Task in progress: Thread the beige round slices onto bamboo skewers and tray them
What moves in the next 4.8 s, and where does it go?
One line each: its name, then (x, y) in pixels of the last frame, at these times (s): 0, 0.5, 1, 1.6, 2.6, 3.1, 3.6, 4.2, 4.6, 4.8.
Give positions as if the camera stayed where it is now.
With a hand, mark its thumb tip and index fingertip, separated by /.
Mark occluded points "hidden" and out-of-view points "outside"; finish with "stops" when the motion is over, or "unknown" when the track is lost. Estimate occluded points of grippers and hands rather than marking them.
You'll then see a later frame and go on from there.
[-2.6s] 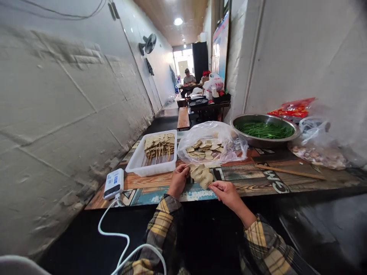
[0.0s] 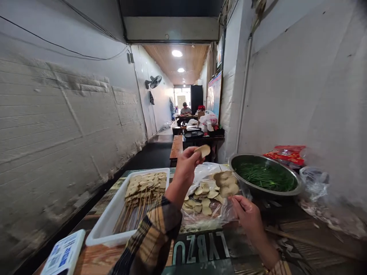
bamboo skewer loaded with beige slices: (227, 185) (222, 182) (214, 190) (225, 181) (219, 198) (219, 198) (219, 198) (217, 195) (224, 206) (224, 215)
beige round slice: (203, 151) (196, 174) (198, 175) (203, 179) (211, 180) (244, 173) (183, 167) (206, 178) (205, 183) (217, 190)
left hand: (203, 152)/(200, 153) (197, 173)/(196, 173) (198, 174)/(196, 176) (204, 178)/(202, 179) (211, 179)/(208, 179) (241, 172)/(241, 170) (183, 167)/(181, 166) (206, 178)/(204, 178) (207, 183)/(205, 183) (215, 189)/(215, 189)
right hand: (230, 200)/(228, 204) (225, 192)/(223, 196) (220, 199)/(217, 206) (227, 192)/(225, 197) unknown

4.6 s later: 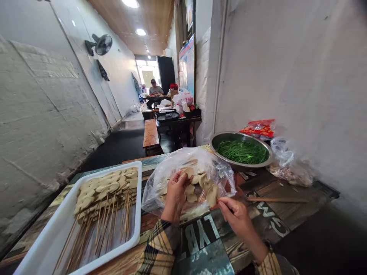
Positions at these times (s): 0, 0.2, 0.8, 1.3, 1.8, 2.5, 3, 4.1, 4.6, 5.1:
bamboo skewer loaded with beige slices: (211, 192) (212, 202) (218, 211) (218, 215) stops
beige round slice: (188, 173) (202, 177) (207, 185) (202, 187) (203, 187) (204, 187) (202, 192) (203, 194) (204, 193) (206, 194)
left hand: (189, 173)/(187, 172) (200, 178)/(199, 177) (207, 184)/(205, 181) (201, 190)/(199, 186) (202, 189)/(200, 185) (203, 190)/(202, 189) (203, 191)/(200, 191) (203, 194)/(202, 194) stops
right hand: (221, 201)/(216, 206) (221, 218)/(216, 222) (228, 228)/(224, 231) (229, 232)/(224, 234) (227, 232)/(222, 234) (226, 230)/(222, 232) (227, 233)/(222, 234) stops

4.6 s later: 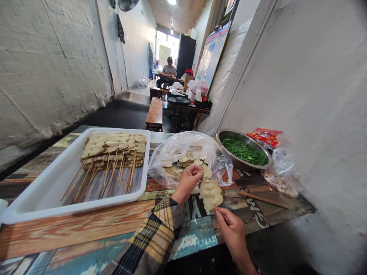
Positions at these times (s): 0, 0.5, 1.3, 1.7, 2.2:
left hand: (205, 174)/(203, 173) (206, 176)/(203, 175) (212, 178)/(210, 176) (212, 176)/(212, 175) (210, 174)/(204, 179)

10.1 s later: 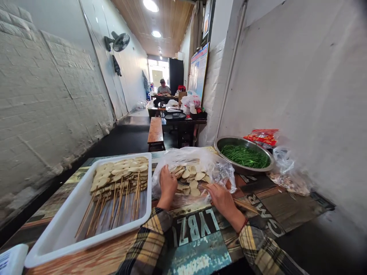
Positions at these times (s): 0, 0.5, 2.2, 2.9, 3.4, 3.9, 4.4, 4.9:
clear plastic bag of beige slices: (192, 178) (192, 179) (199, 182) (199, 181) stops
left hand: (173, 173)/(170, 165) (168, 177)/(169, 176) unknown
right hand: (209, 189)/(206, 187) (211, 191)/(206, 190) (215, 187)/(212, 188) (216, 186)/(214, 187) (216, 186)/(213, 186) (219, 186)/(215, 183) (208, 194)/(209, 198) (212, 193)/(212, 197)

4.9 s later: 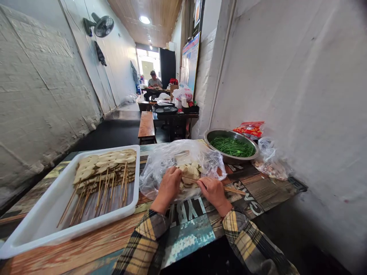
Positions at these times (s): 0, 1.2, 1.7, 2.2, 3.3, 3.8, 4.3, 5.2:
clear plastic bag of beige slices: (183, 170) (176, 176) (180, 171) (184, 172) (186, 167) stops
single bamboo skewer: hidden hidden hidden hidden (196, 170) (194, 169) (189, 169) (185, 178)
beige round slice: hidden hidden hidden hidden hidden (186, 175) (176, 171) (175, 169)
left hand: (182, 175)/(183, 179) (174, 173)/(174, 178) (176, 175)/(178, 175) (177, 175)/(178, 174) (179, 175)/(180, 174) (185, 174)/(186, 172) (179, 171)/(179, 172) (177, 171)/(176, 170)
right hand: (199, 181)/(200, 185) (212, 165)/(208, 161) (198, 167)/(194, 164) (208, 173)/(204, 173) (197, 175)/(197, 180) (192, 173)/(193, 178) (191, 170)/(186, 172) (184, 181)/(178, 177)

